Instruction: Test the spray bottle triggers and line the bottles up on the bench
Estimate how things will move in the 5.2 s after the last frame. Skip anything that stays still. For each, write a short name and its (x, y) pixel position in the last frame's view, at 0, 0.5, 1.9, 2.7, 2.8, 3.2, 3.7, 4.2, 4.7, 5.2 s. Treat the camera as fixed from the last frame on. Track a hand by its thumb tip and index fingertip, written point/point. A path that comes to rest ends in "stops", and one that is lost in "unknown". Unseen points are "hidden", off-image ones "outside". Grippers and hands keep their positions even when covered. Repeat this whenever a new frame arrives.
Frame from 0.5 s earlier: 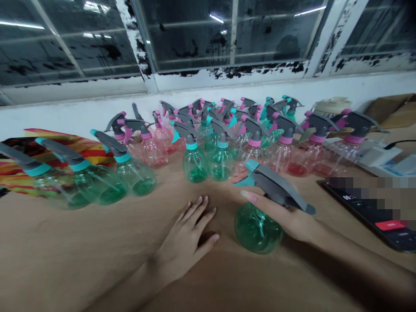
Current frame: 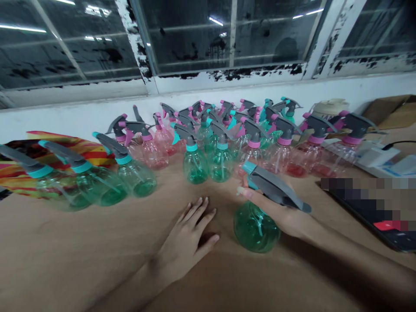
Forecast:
green spray bottle with grey and teal trigger head: (261, 212) (259, 211) (253, 222) (250, 222) (236, 220) (169, 189) (163, 172) stops
left hand: (217, 236)/(215, 211) (217, 236)/(216, 212) (216, 236)/(215, 212) (210, 243)/(210, 219) (202, 249)/(204, 224) (164, 268)/(171, 239) (158, 271)/(166, 241) stops
right hand: (241, 191)/(245, 198) (237, 193)/(230, 178) (225, 221)/(225, 196) (249, 238)/(256, 211) (236, 236)/(243, 207) (164, 197)/(183, 176) (155, 175)/(173, 160) (171, 176)/(181, 162) (186, 167)/(191, 164) (146, 163)/(163, 156)

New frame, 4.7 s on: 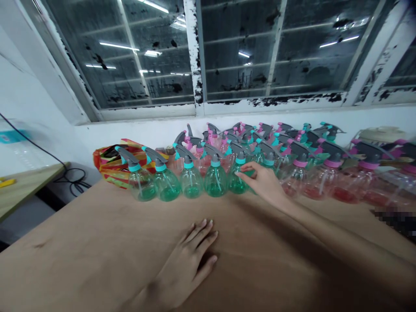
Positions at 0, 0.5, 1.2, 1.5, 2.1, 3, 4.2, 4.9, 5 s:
green spray bottle with grey and teal trigger head: (215, 173) (215, 174) (219, 180) (224, 184) (219, 180) (215, 174) (215, 170) stops
green spray bottle with grey and teal trigger head: (239, 171) (239, 171) (239, 171) (239, 171) (239, 171) (239, 171) (241, 175) (320, 248) (324, 247)
left hand: (215, 258)/(219, 235) (215, 258)/(220, 234) (215, 257)/(220, 235) (214, 256)/(219, 234) (214, 257)/(220, 234) (214, 257)/(220, 234) (214, 251)/(219, 230) (306, 284)/(294, 228) (310, 284)/(299, 227)
right hand: (240, 172)/(241, 171) (208, 166)/(217, 162) (212, 168)/(216, 162) (216, 172)/(217, 157) (205, 158)/(215, 158) (208, 156)/(208, 153) (232, 173)/(242, 166) (317, 250)/(295, 205) (322, 246)/(301, 200)

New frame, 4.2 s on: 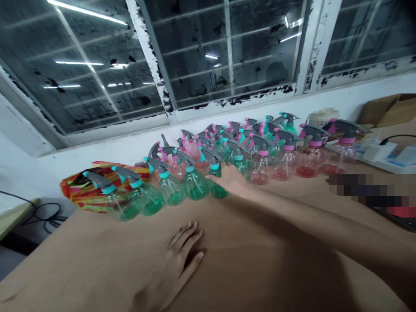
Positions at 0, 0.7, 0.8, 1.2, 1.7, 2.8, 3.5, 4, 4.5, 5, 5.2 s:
green spray bottle with grey and teal trigger head: (217, 175) (280, 225) (283, 223) (279, 210) (273, 191) stops
left hand: (200, 253)/(203, 232) (275, 260)/(262, 213) (278, 258)/(266, 211) (264, 253)/(253, 210) (244, 242)/(242, 209) (244, 239)/(243, 211) stops
right hand: (207, 175)/(217, 167) (269, 228)/(252, 194) (273, 224)/(255, 189) (267, 205)/(248, 192) (258, 185)/(251, 177) (255, 185)/(246, 174) (255, 183)/(259, 185) (256, 183)/(246, 176) (253, 183)/(250, 179) (253, 183)/(249, 179) (253, 184)/(247, 176)

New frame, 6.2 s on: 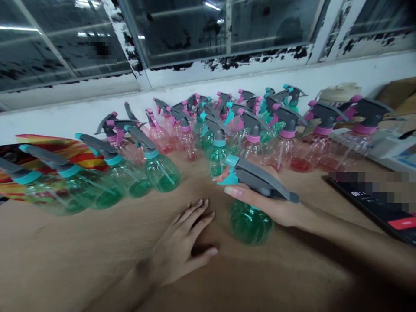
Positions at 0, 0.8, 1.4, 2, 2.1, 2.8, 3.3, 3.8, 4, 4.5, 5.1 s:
green spray bottle with grey and teal trigger head: (253, 205) (260, 212) (263, 219) (263, 229) (263, 231) (218, 206) (192, 167) (190, 163) (189, 160) stops
left hand: (213, 249)/(215, 215) (213, 251)/(215, 218) (207, 252)/(208, 219) (207, 258)/(209, 221) (207, 259)/(208, 222) (177, 273)/(179, 232) (171, 284)/(175, 242) (172, 281)/(175, 241) stops
right hand: (227, 192)/(224, 186) (232, 203)/(226, 187) (234, 199)/(239, 206) unknown

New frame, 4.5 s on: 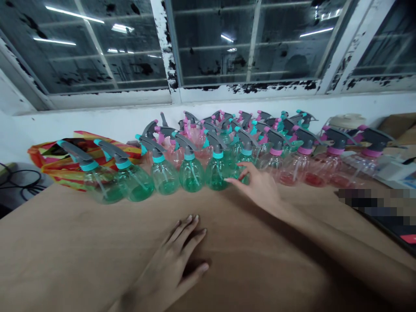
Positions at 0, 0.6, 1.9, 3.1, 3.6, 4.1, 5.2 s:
green spray bottle with grey and teal trigger head: (244, 161) (244, 161) (268, 210) (333, 261) (322, 247) (313, 231) (324, 236)
left hand: (204, 264)/(207, 232) (204, 266)/(206, 233) (278, 245)/(256, 201) (251, 273)/(242, 238) (247, 264)/(241, 232) (250, 262)/(241, 229) (243, 264)/(237, 231)
right hand: (229, 177)/(237, 165) (227, 169)/(234, 162) (278, 217)/(277, 192) (319, 235)/(301, 213) (310, 222)/(289, 205) (299, 215)/(289, 206) (309, 216)/(293, 199)

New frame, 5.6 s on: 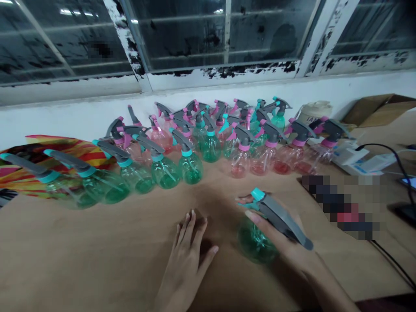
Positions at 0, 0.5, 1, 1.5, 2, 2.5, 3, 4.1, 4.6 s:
green spray bottle with grey and teal trigger head: (263, 230) (267, 228) (268, 235) (272, 241) (269, 240) (267, 238) (270, 240) (268, 241) (269, 245)
left hand: (209, 244)/(206, 221) (217, 242)/(211, 220) (220, 247)/(212, 224) (223, 253)/(215, 228) (222, 252)/(215, 228) (223, 253)/(215, 228) (225, 246)/(217, 221) (223, 249)/(216, 222) (223, 249)/(216, 222)
right hand: (249, 216)/(243, 204) (253, 213)/(250, 204) (256, 221)/(253, 205) (258, 226)/(257, 219) (256, 234)/(252, 211) (258, 233)/(253, 214) (258, 229)/(256, 228) (256, 233)/(254, 223) (254, 239)/(248, 219)

